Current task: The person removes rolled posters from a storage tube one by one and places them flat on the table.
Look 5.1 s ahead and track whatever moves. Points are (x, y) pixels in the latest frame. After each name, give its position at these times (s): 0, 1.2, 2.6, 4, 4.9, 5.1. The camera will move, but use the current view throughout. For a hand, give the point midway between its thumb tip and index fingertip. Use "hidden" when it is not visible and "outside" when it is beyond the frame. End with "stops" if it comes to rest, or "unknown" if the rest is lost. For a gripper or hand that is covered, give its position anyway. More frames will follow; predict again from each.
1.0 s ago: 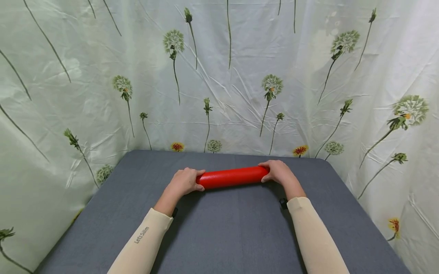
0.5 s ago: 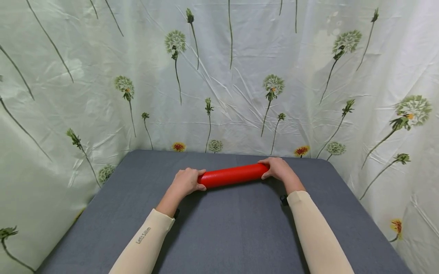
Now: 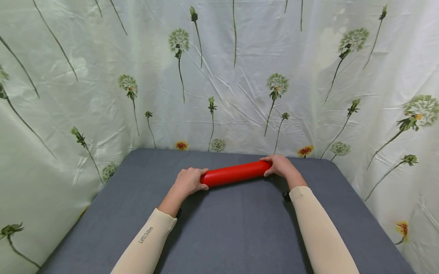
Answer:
red storage tube: (237, 174) (235, 172) (240, 170) (248, 170) stops
left hand: (206, 180) (200, 179) (205, 179) (209, 181) (208, 175) (200, 169)
right hand: (261, 168) (259, 165) (227, 167) (212, 178) stops

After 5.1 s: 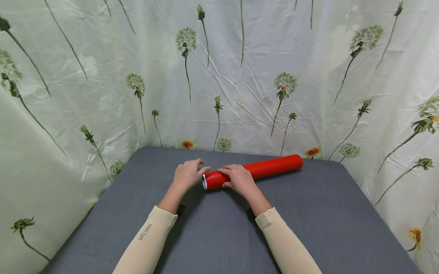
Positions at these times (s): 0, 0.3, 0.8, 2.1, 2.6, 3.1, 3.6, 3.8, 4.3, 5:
red storage tube: (254, 170) (254, 171) (254, 171) (256, 172) (259, 173) (261, 174) (263, 174) (265, 174) (268, 175) (272, 176)
left hand: (205, 168) (205, 178) (207, 181) (203, 182) (201, 183) (199, 185) (197, 187) (197, 187) stops
right hand: (218, 179) (218, 179) (218, 179) (219, 179) (220, 179) (223, 179) (225, 179) (226, 180) (229, 180) (233, 181)

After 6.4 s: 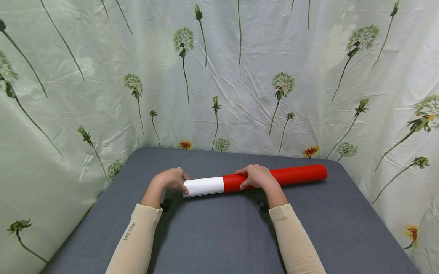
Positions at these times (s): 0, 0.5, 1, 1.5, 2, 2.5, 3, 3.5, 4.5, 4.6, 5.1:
red storage tube: (276, 177) (278, 178) (281, 180) (284, 180) (286, 181) (289, 181) (292, 182) (294, 183) (297, 183) stops
left hand: (186, 190) (185, 190) (183, 190) (182, 190) (181, 189) (180, 188) (179, 187) (177, 187) (172, 186) (171, 186) (168, 186)
right hand: (236, 182) (238, 182) (241, 183) (243, 183) (245, 183) (248, 183) (250, 183) (252, 183) stops

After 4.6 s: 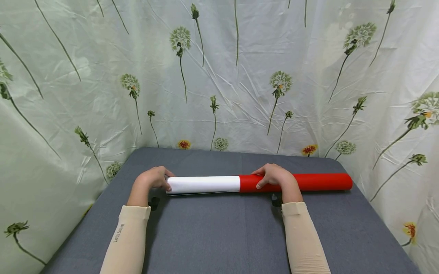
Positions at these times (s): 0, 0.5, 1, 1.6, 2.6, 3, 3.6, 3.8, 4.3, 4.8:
white rolled poster: (203, 184) (202, 184) (200, 184) (198, 184) (195, 185) (194, 185) (192, 185) stops
left hand: (169, 186) (166, 186) (163, 185) (158, 185) (149, 186) (148, 186) (143, 186) (142, 186) (140, 186) (137, 187)

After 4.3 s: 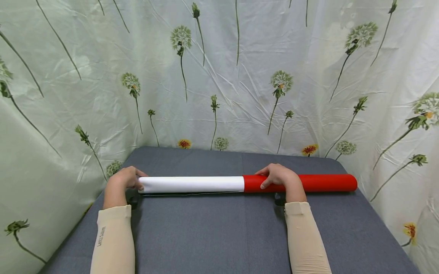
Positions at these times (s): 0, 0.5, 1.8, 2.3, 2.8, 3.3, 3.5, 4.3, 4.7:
white rolled poster: (191, 184) (190, 185) (188, 190) (191, 191) (192, 191) (192, 191) (192, 191) (193, 191) (197, 191)
right hand: (258, 183) (259, 184) (258, 179) (256, 174) (268, 170) (303, 174) (312, 177) (327, 183) (324, 182)

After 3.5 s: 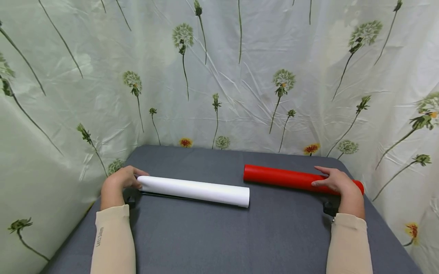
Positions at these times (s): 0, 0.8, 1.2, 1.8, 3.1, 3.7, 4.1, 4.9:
red storage tube: (302, 180) (302, 182) (299, 180) (288, 175) (262, 168) (255, 167) (250, 166) (249, 166)
white rolled poster: (193, 190) (194, 190) (199, 190) (207, 186) (231, 183) (241, 183) stops
left hand: (140, 184) (141, 184) (145, 184) (154, 183) (180, 180) (191, 180) (196, 180) (196, 180)
right hand: (315, 176) (329, 182) (326, 182) (315, 177) (287, 170) (279, 168) (273, 167) (270, 165)

